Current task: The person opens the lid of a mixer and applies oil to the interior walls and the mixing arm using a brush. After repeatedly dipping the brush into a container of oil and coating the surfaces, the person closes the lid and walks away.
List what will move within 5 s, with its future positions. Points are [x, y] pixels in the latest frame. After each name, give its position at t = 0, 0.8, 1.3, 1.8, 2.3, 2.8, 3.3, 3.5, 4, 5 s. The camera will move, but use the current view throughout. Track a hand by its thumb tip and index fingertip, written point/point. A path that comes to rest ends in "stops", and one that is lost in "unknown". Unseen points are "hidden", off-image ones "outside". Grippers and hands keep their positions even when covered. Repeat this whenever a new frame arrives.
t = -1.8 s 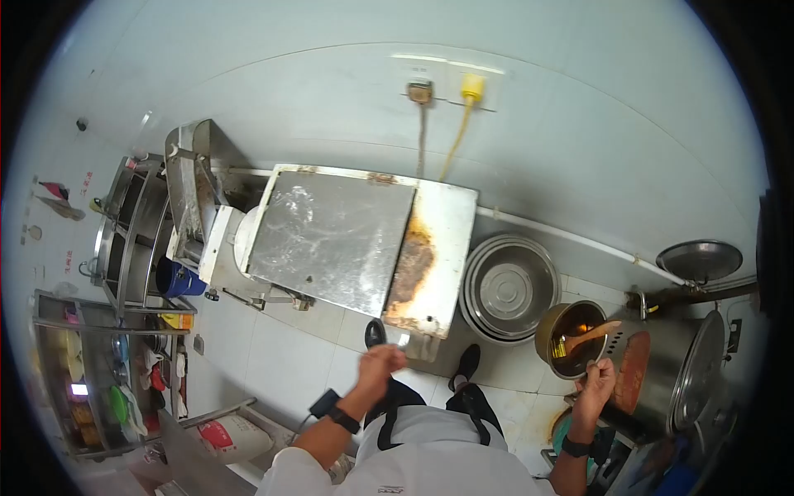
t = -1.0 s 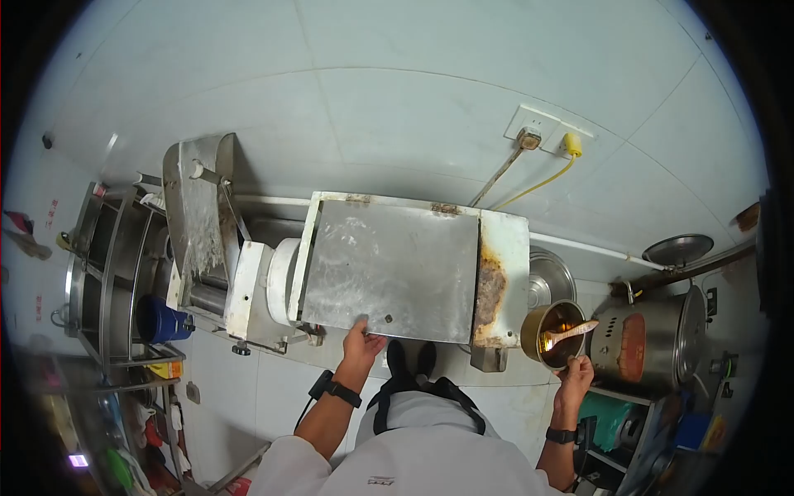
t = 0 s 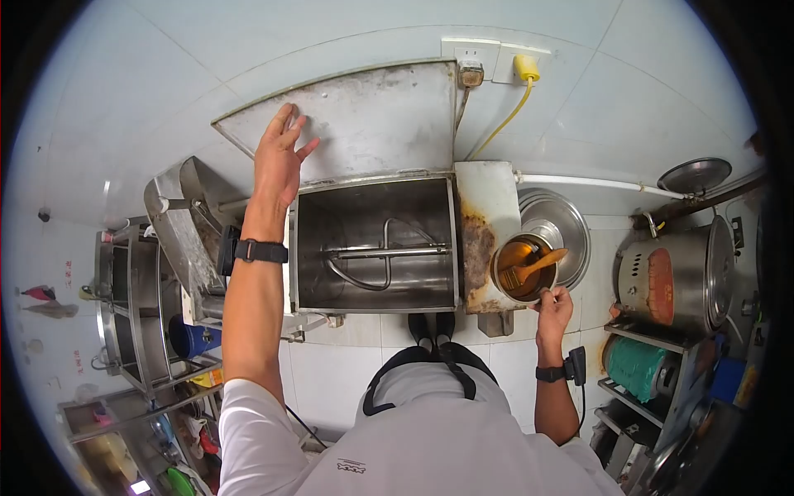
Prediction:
metal oil pot: [525, 268] [502, 226] stops
wooden-handled brush: [537, 264] [513, 227] [513, 226] [513, 226] [513, 226] [513, 226] [513, 226] [513, 226] [513, 226] [502, 231]
metal scraper with wooden handle: hidden hidden hidden [399, 247] [397, 249] [414, 297] [442, 299] [484, 291] [492, 299] [500, 281]
left hand: [298, 123]/[290, 107] [273, 264]/[272, 259] [295, 267]/[284, 249] [301, 269]/[285, 247] stops
right hand: [544, 289]/[549, 294] [518, 248]/[520, 256] [433, 253]/[432, 261] [416, 286]/[417, 282] [408, 260]/[409, 263] [428, 294]/[430, 293] [467, 324]/[467, 308] [502, 316]/[505, 299] [512, 289]/[512, 274] [498, 224]/[500, 225]

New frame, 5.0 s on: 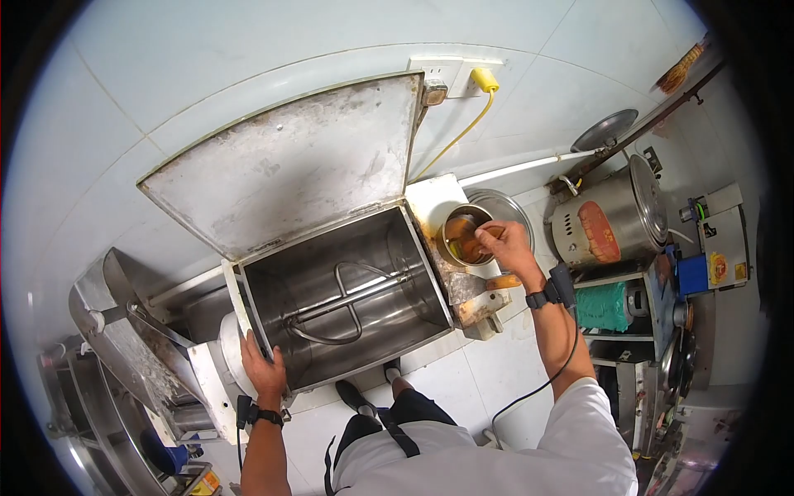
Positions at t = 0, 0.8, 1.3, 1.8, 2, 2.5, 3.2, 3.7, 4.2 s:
wooden-handled brush: [478, 241] [481, 245] [493, 262] [485, 279] [378, 286] [285, 299] [289, 289] [315, 308] [300, 288]
right hand: [476, 235]/[476, 236] [506, 238]/[497, 242] [525, 262]/[514, 265] [519, 273]/[506, 275] [407, 268]/[399, 273] [284, 297]/[287, 294] [290, 286]/[290, 283] [311, 304]/[317, 301] [303, 290]/[306, 290]

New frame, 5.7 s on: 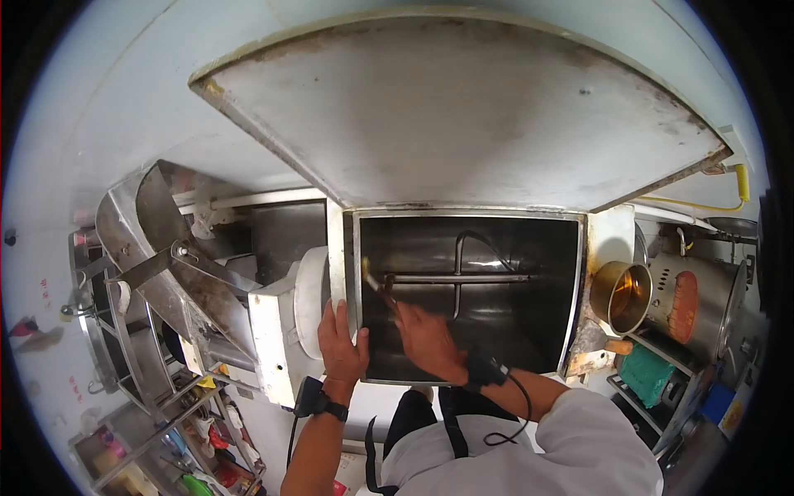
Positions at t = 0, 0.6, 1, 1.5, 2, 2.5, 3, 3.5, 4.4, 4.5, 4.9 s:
wooden-handled brush: [378, 286] [403, 239] [405, 231] [416, 241] [409, 250] [424, 231] [418, 229] [421, 230] [402, 231] [394, 237] [394, 236]
right hand: [404, 323]/[399, 309] [411, 252]/[413, 249] [427, 250]/[430, 246] [421, 251]/[424, 249] [417, 253]/[419, 252] [448, 256]/[446, 244] [419, 236]/[416, 241] [421, 234]/[414, 239] [402, 232]/[399, 238] stops

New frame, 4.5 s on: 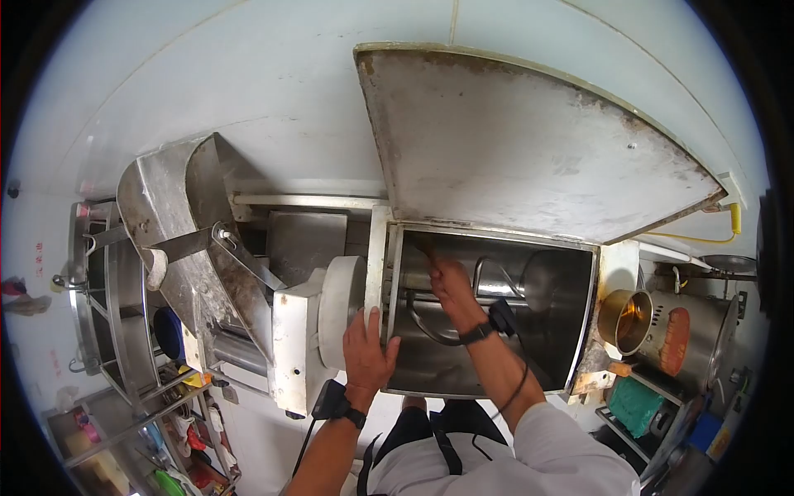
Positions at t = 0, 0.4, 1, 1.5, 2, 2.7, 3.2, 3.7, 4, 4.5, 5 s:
wooden-handled brush: [428, 253] [423, 253] [432, 277] [422, 282] [418, 275] [432, 272] [424, 266] [418, 254] [427, 252] [457, 249] [470, 249]
right hand: [435, 256]/[429, 262] [428, 253]/[422, 258] [439, 278]/[439, 276] [430, 284]/[434, 284] [429, 280]/[433, 282] [437, 280]/[444, 285] [432, 301]/[432, 290] [428, 288]/[428, 277] [451, 282]/[447, 268] [485, 273]/[480, 258] [494, 269]/[488, 255]

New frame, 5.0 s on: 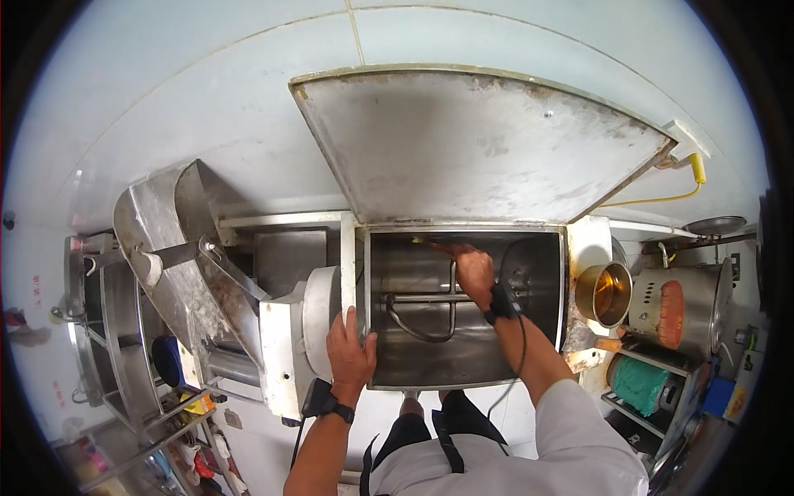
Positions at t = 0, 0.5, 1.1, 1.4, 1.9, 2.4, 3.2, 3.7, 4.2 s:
wooden-handled brush: [438, 246] [441, 246] [426, 250] [415, 277] [406, 314] [388, 341] [590, 309] [608, 309] [612, 317]
right hand: [463, 262]/[456, 250] [463, 266]/[454, 251] [437, 263]/[437, 265] [424, 278]/[424, 276] [431, 323]/[430, 320] [396, 352]/[401, 354] [603, 344]/[599, 338] [618, 314]/[615, 317] [627, 337]/[618, 341]

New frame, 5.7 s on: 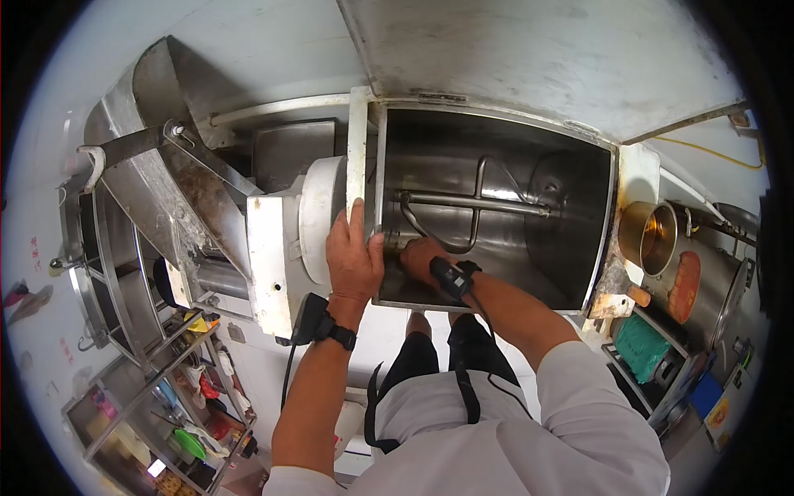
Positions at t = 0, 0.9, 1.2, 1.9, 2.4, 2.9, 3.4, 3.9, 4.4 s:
wooden-handled brush: [393, 247] [457, 222] [433, 215] [419, 218] [418, 220] [421, 219] [417, 237] [440, 207] [408, 257]
right hand: [410, 262]/[416, 258] [485, 239]/[473, 229] [444, 237]/[441, 231] [428, 226]/[419, 218] [439, 236]/[427, 226] [438, 228]/[433, 220] [439, 238]/[424, 238] [466, 221]/[451, 215] [430, 266]/[427, 262]

